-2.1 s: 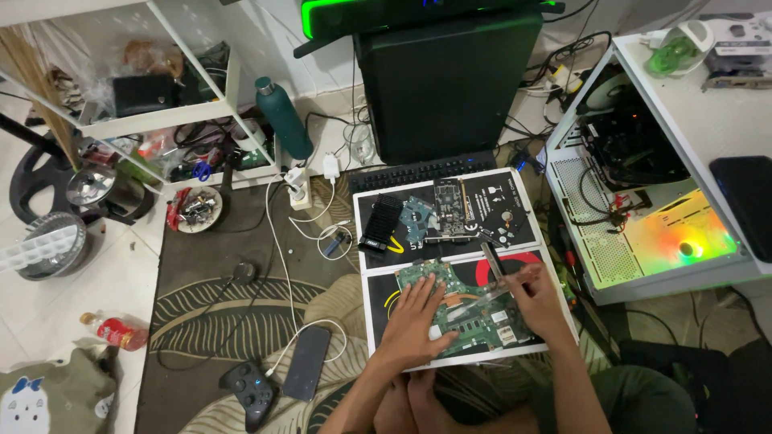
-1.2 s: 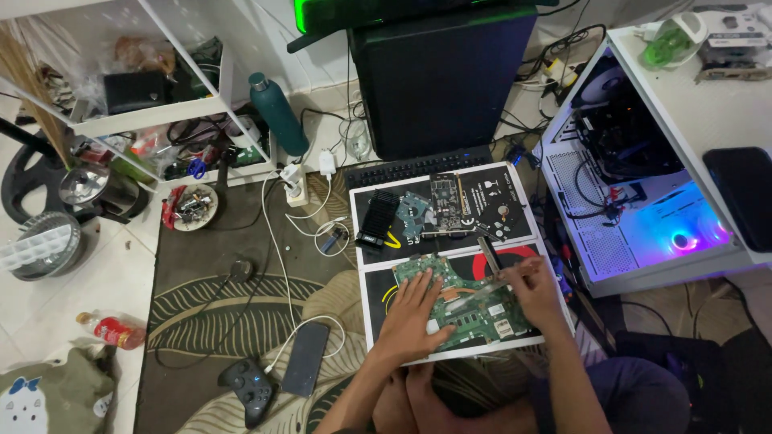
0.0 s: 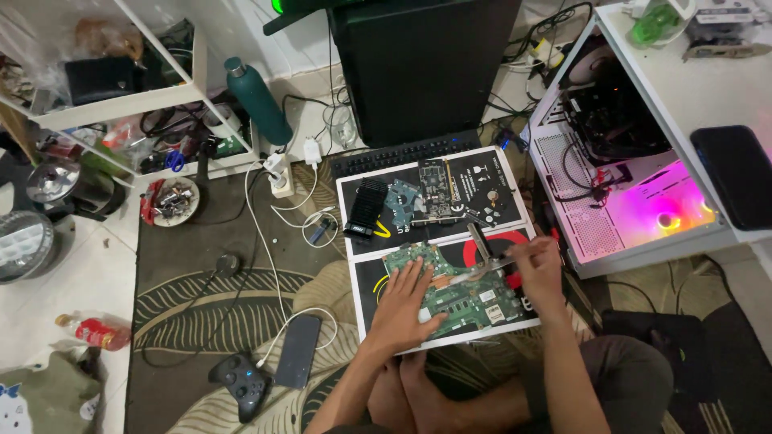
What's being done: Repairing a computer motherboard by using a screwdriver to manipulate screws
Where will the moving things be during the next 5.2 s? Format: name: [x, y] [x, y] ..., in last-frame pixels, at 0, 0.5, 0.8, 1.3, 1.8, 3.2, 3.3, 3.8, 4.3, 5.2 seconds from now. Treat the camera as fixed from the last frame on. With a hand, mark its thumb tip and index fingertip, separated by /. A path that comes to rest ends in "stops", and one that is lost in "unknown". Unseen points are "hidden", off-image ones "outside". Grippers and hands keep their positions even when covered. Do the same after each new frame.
slim clear-handled tool: [485, 268] [490, 269] [485, 274] [475, 286] stops
right hand: [514, 247]/[524, 248] [518, 250]/[527, 250] [521, 251]/[531, 251] [501, 265]/[511, 264] [502, 255]/[508, 259] [509, 255]/[522, 253] [508, 256]/[522, 253] [507, 261]/[520, 258] [501, 258]/[513, 256] [505, 253]/[516, 253]

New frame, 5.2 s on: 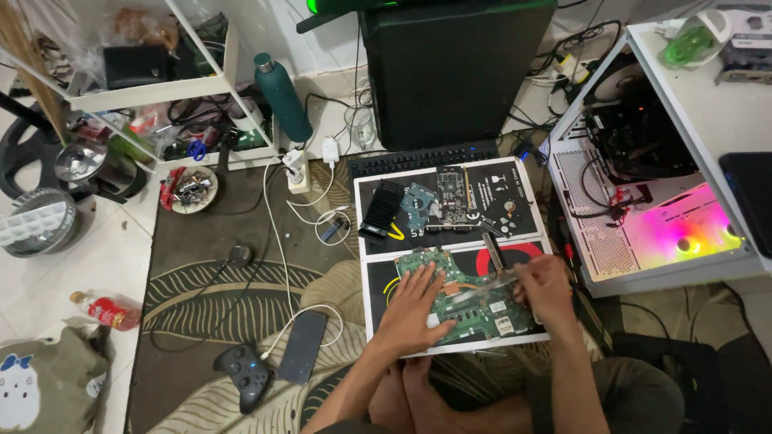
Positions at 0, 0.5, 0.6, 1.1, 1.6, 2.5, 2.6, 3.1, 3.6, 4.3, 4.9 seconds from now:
slim clear-handled tool: [487, 287] [485, 289] [490, 282] [484, 290] [489, 285] [485, 289] [488, 287] [484, 293] [501, 279] [484, 291] [483, 290]
right hand: [518, 262]/[529, 263] [513, 270]/[520, 268] [522, 264]/[530, 262] [512, 273]/[523, 264] [517, 264]/[527, 268] [513, 273]/[524, 270] [516, 270]/[525, 266] [511, 278]/[524, 273] [534, 263]/[546, 261] [512, 274]/[522, 271] [512, 271]/[523, 265]

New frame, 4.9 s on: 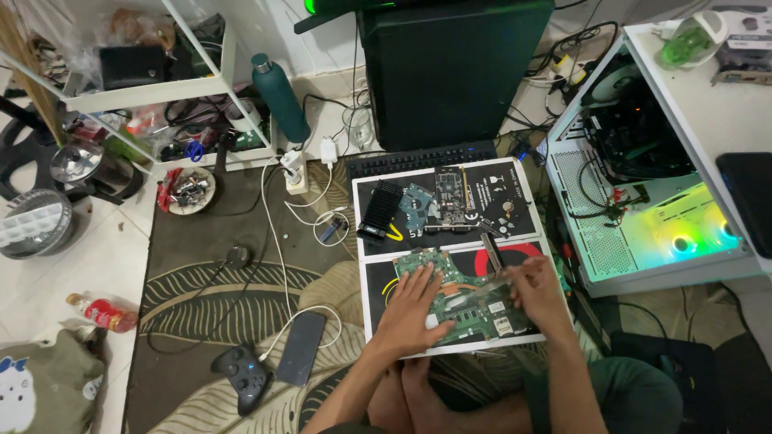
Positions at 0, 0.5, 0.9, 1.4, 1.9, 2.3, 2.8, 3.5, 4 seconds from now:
slim clear-handled tool: [482, 291] [485, 296] [491, 297] [509, 293] [520, 294] [504, 303] [506, 301] [507, 303] [500, 309]
left hand: [450, 323]/[440, 272] [452, 324]/[441, 273] [450, 323]/[440, 272] [450, 323]/[441, 272] [449, 323]/[438, 272] [450, 323]/[439, 272] [449, 323]/[439, 271] [439, 311]/[439, 274] [446, 313]/[439, 274]
right hand: [511, 271]/[522, 266] [513, 276]/[508, 288] [522, 277]/[526, 277] [548, 281]/[558, 282] [562, 284]/[574, 284] [538, 290]/[542, 295] [546, 292]/[557, 287] [545, 290]/[557, 287] [534, 297]/[547, 290]

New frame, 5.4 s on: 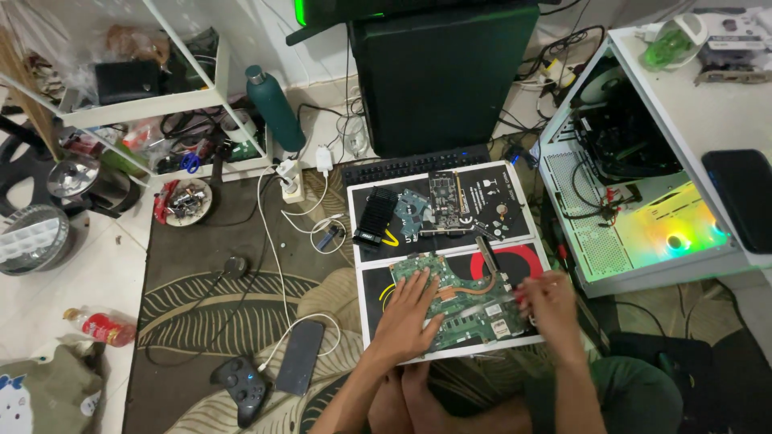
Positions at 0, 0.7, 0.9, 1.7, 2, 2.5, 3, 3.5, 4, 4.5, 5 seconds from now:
slim clear-handled tool: [497, 301] [478, 310] [499, 299] [471, 323] [475, 321] [501, 303] [497, 306] [489, 302] stops
left hand: [439, 316]/[435, 280] [436, 315]/[434, 279] [437, 314]/[432, 279] [438, 318]/[437, 281] [441, 319]/[438, 283] [441, 317]/[438, 282] [441, 317]/[437, 279] [450, 326]/[459, 313] [452, 322]/[461, 311] [454, 320]/[463, 307] [457, 320]/[466, 306]
right hand: [529, 282]/[538, 280] [508, 291]/[520, 281] [534, 281]/[544, 277] [497, 293]/[507, 287] [508, 293]/[517, 289] [538, 283]/[549, 280] [532, 289]/[541, 289] [605, 312]/[622, 308] [708, 385]/[711, 386] [677, 370]/[696, 372] [682, 371]/[704, 372]

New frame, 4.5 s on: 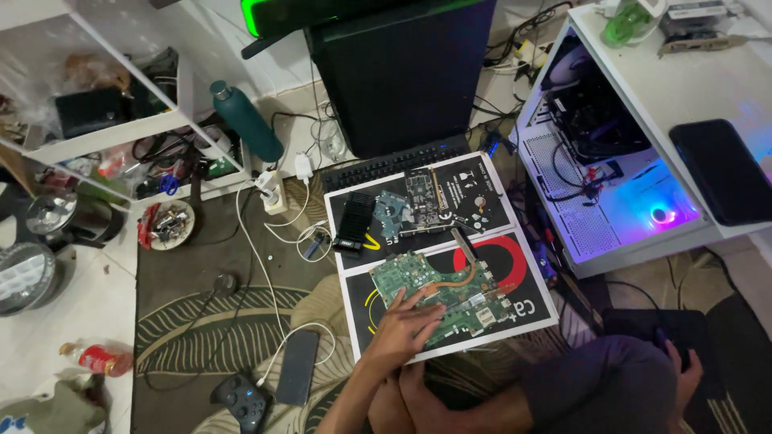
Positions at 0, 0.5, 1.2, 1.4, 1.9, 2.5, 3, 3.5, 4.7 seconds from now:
slim clear-handled tool: [470, 301] [470, 301] [470, 301] [470, 301] [470, 301] [474, 301] [445, 288] [446, 273] [462, 264]
left hand: [436, 326]/[444, 312] [439, 326]/[447, 311] [437, 326]/[445, 312] [435, 325]/[443, 311] [433, 326]/[442, 314] [425, 322]/[431, 313] [416, 314]/[421, 300] [425, 317]/[407, 277] [425, 316]/[406, 275]
right hand: [668, 349]/[687, 349] [672, 350]/[694, 349] [676, 366]/[695, 351] [702, 369]/[730, 361] [665, 344]/[686, 342] [485, 301]/[514, 275] [464, 268]/[466, 259] [464, 256]/[470, 237] [487, 240]/[494, 242]

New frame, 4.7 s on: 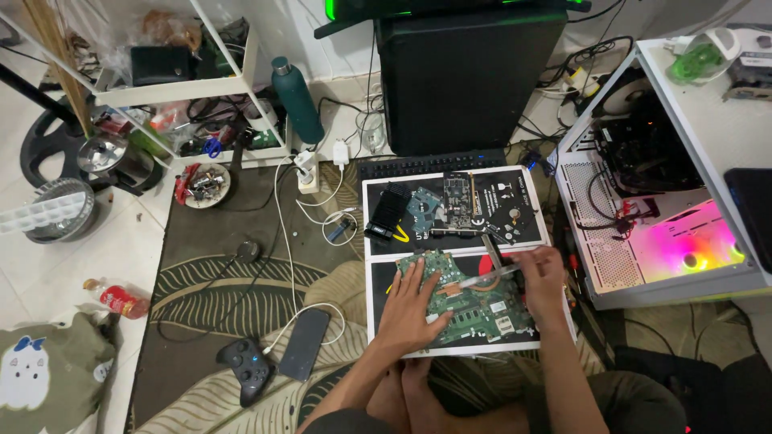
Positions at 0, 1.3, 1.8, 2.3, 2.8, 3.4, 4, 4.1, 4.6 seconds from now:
slim clear-handled tool: [493, 274] [478, 284] [493, 295] [502, 314] [510, 319] [511, 305] [506, 307] [492, 312] [510, 303]
right hand: [524, 253]/[531, 256] [502, 264]/[514, 263] [526, 300]/[538, 305] [557, 329]/[549, 327] [558, 315]/[548, 310] [550, 291]/[546, 291] [555, 289]/[549, 291] [535, 297]/[533, 298] [558, 289]/[553, 289]

